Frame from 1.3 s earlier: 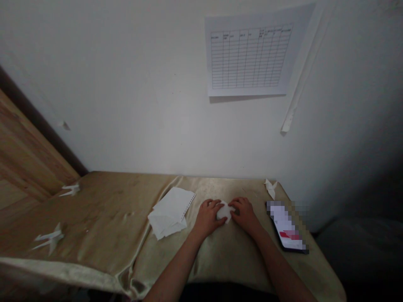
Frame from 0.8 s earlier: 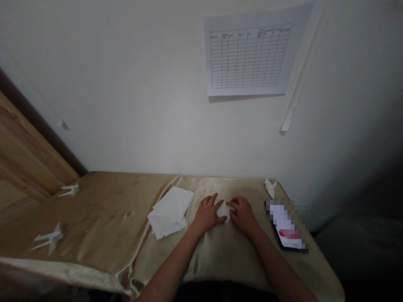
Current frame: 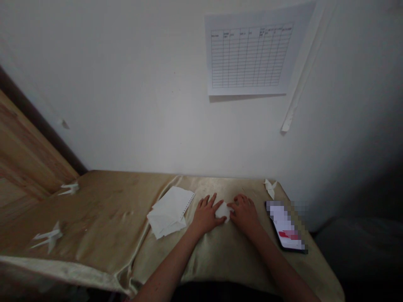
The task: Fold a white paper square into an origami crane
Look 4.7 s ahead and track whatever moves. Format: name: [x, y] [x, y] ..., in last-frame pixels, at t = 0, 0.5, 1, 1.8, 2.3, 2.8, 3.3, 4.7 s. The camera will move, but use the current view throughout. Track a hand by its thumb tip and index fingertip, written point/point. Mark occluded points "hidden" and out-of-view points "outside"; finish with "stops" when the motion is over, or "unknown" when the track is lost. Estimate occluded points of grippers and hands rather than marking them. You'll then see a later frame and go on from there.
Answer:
left hand: [225, 219]/[223, 201] [224, 219]/[223, 201] [225, 219]/[224, 202] [221, 220]/[220, 210] [215, 222]/[216, 214] [224, 212]/[225, 203] [223, 214]/[224, 205] [224, 216]/[225, 204]
right hand: [233, 212]/[228, 205] [238, 213]/[234, 212] [234, 212]/[234, 211] [231, 214]/[225, 207] stops

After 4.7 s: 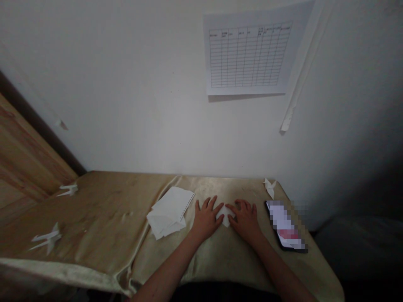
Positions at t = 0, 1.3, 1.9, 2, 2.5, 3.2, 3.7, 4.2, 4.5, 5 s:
left hand: [224, 216]/[225, 204] [226, 225]/[223, 213] [223, 220]/[223, 215] [223, 220]/[223, 215] [224, 226]/[225, 218] stops
right hand: [230, 216]/[227, 205] [237, 214]/[234, 211] [236, 214]/[234, 212] [236, 214]/[234, 212] [236, 214]/[233, 214] [233, 211]/[233, 212] stops

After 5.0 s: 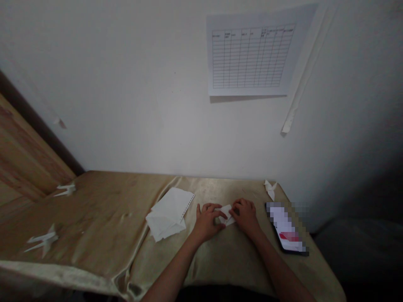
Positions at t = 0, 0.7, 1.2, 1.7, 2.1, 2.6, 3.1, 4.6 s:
left hand: [224, 228]/[227, 219] [226, 222]/[227, 220] [226, 223]/[228, 216] [226, 223]/[227, 210] [226, 223]/[226, 210] unknown
right hand: [231, 211]/[232, 211] [231, 208]/[232, 208] [230, 208]/[231, 207] [230, 207]/[232, 206] [233, 205]/[232, 206] [232, 206]/[232, 207] [233, 205]/[232, 205] [228, 220]/[231, 207]

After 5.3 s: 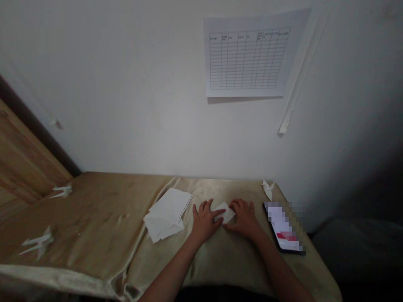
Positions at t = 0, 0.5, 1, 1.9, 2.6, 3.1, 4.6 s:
left hand: [222, 220]/[224, 210] [222, 220]/[224, 210] [222, 220]/[223, 210] [222, 220]/[223, 209] [222, 221]/[224, 210] [222, 221]/[224, 210] [213, 219]/[219, 211]
right hand: [226, 225]/[229, 208] [231, 209]/[230, 207] [228, 217]/[229, 208] [228, 216]/[229, 208] [232, 207]/[230, 208] [232, 204]/[231, 206] [228, 216]/[223, 211]

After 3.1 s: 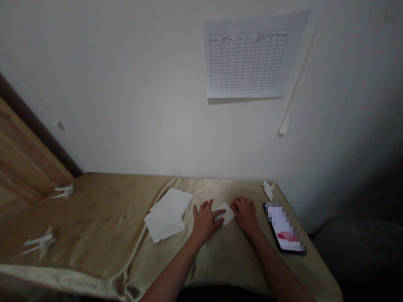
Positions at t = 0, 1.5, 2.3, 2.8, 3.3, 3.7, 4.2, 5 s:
left hand: [222, 221]/[225, 210] [214, 219]/[219, 211] [218, 215]/[219, 214] [217, 217]/[219, 213] [219, 219]/[220, 214] [221, 220]/[221, 214] [219, 213]/[220, 206] [220, 218]/[222, 216]
right hand: [233, 205]/[232, 206] [229, 216]/[223, 211] [223, 222]/[226, 219] [224, 221]/[225, 217] [224, 219]/[225, 216] [226, 218]/[225, 217] [226, 218]/[224, 209] [226, 215]/[224, 214]

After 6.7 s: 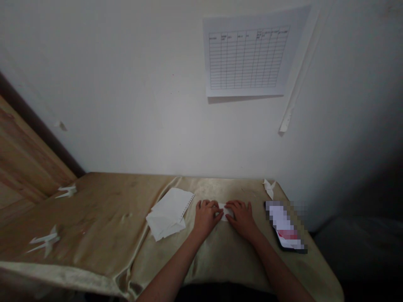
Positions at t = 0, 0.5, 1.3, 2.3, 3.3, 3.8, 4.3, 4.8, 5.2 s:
left hand: [223, 213]/[224, 212] [223, 214]/[223, 212] [216, 211]/[223, 210] [220, 214]/[222, 208] [216, 210]/[219, 208] [217, 216]/[218, 208] [220, 224]/[218, 215] [223, 228]/[218, 214] [218, 216]/[219, 210]
right hand: [229, 214]/[225, 207] [227, 214]/[226, 207] [234, 220]/[227, 212] [230, 222]/[225, 213] [230, 210]/[228, 209] [229, 213]/[228, 210] [228, 218]/[228, 210] [227, 225]/[228, 211] [230, 211]/[229, 209]

